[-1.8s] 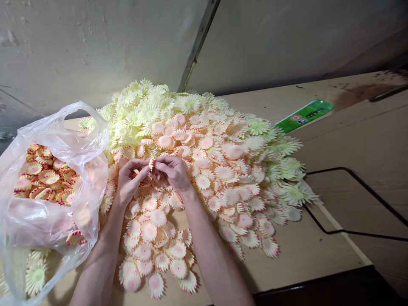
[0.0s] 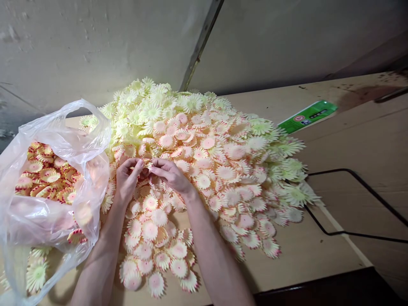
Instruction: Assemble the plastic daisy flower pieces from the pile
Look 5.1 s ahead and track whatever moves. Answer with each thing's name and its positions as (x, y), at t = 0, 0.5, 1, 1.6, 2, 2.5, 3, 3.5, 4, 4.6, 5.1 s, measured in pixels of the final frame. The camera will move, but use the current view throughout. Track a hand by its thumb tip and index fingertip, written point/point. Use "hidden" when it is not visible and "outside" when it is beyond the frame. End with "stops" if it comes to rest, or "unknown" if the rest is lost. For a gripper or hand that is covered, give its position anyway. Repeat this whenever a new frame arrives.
right hand: (149, 169)/(151, 173) (148, 171)/(150, 176) (153, 162)/(152, 166) (150, 165)/(150, 166) (150, 167)/(149, 167) (148, 170)/(149, 166) (148, 170)/(149, 166) (149, 168)/(149, 166) stops

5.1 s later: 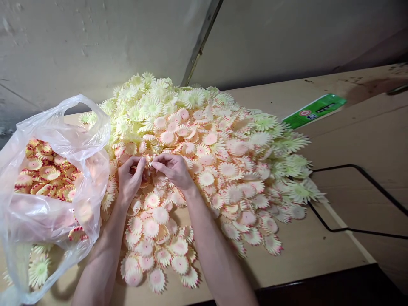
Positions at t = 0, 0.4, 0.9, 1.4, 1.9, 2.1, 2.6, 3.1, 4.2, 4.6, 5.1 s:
small stack of pink-tipped daisy pieces: (148, 160) (138, 162) (142, 163) (147, 161) hidden hidden hidden hidden hidden hidden hidden
left hand: (147, 158)/(146, 165) (141, 156)/(142, 164) (148, 159)/(147, 163) (147, 159)/(149, 162) (150, 161)/(144, 163) (151, 161)/(141, 161) (157, 167)/(148, 166) (158, 172)/(154, 183) (153, 162)/(149, 171) (157, 165)/(143, 166) (153, 167)/(143, 171)
right hand: (151, 165)/(152, 166) (165, 167)/(164, 168) (161, 156)/(165, 168) (147, 164)/(150, 163) (160, 150)/(161, 154) (160, 149)/(162, 154) (161, 149)/(163, 154) (161, 148)/(164, 154) (150, 164)/(152, 160) (152, 156)/(159, 164) (154, 153)/(161, 163)

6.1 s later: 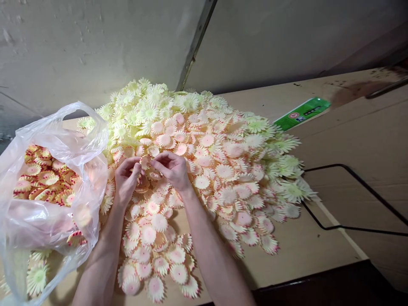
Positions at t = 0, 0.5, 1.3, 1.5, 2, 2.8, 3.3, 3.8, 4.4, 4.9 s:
pink-tipped daisy petal layers: (145, 162) (148, 159) (138, 158) (138, 158) (136, 158) (136, 156) (137, 159) (144, 164) stops
heap of pink daisy pieces: (153, 243) (153, 243) (153, 243) (153, 243) (163, 207) (155, 209) stops
single pink daisy piece: (156, 289) (156, 289) (156, 289) (156, 289) (156, 289) (156, 289) (152, 227) (149, 171) hidden hidden
left hand: (141, 163)/(143, 162) (149, 164)/(146, 159) (139, 162)/(138, 154) (138, 161)/(137, 154) (137, 161)/(136, 153) (137, 160)/(136, 153) (138, 161)/(138, 153) (148, 166)/(144, 157) (147, 167)/(145, 162) (149, 168)/(144, 163)
right hand: (148, 165)/(153, 163) (149, 166)/(151, 163) (165, 156)/(158, 151) (146, 226)/(145, 198) (151, 219)/(157, 193) (173, 173)/(191, 145) (163, 257)/(162, 262) (151, 169)/(154, 166) (149, 169)/(150, 168) (148, 168)/(148, 169)

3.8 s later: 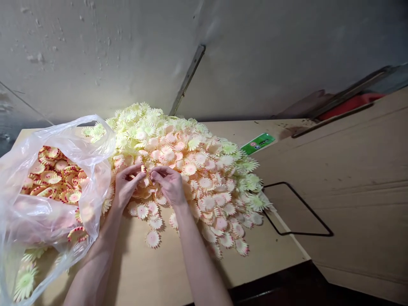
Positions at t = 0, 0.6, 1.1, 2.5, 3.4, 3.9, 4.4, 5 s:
left hand: (147, 173)/(143, 165) (146, 173)/(144, 169) (147, 174)/(143, 170) (144, 168)/(139, 173) (145, 171)/(143, 173) stops

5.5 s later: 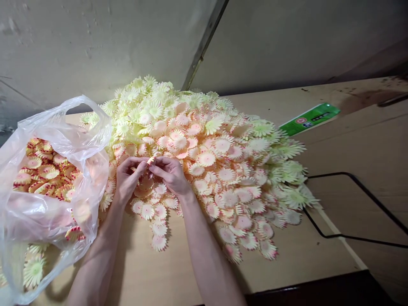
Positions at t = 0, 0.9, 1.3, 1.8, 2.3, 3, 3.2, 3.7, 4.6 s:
pink-tipped daisy petal layers: (151, 160) (136, 161) (136, 159) (148, 161) (144, 164) (150, 161) (149, 163) (147, 165) (134, 161)
left hand: (146, 162)/(147, 162) (134, 156)/(137, 164) (138, 157)/(136, 166) (144, 160)/(143, 168) (140, 158)/(144, 162) (149, 162)/(148, 162) (147, 159)/(144, 164) (139, 156)/(138, 165) (135, 154)/(133, 163)
right hand: (148, 167)/(147, 167) (153, 185)/(153, 185) (150, 182)/(151, 177) (144, 172)/(144, 167) (146, 173)/(147, 172) (150, 168)/(150, 167) (149, 168)/(148, 167) (153, 170)/(152, 168) (158, 190)/(158, 186)

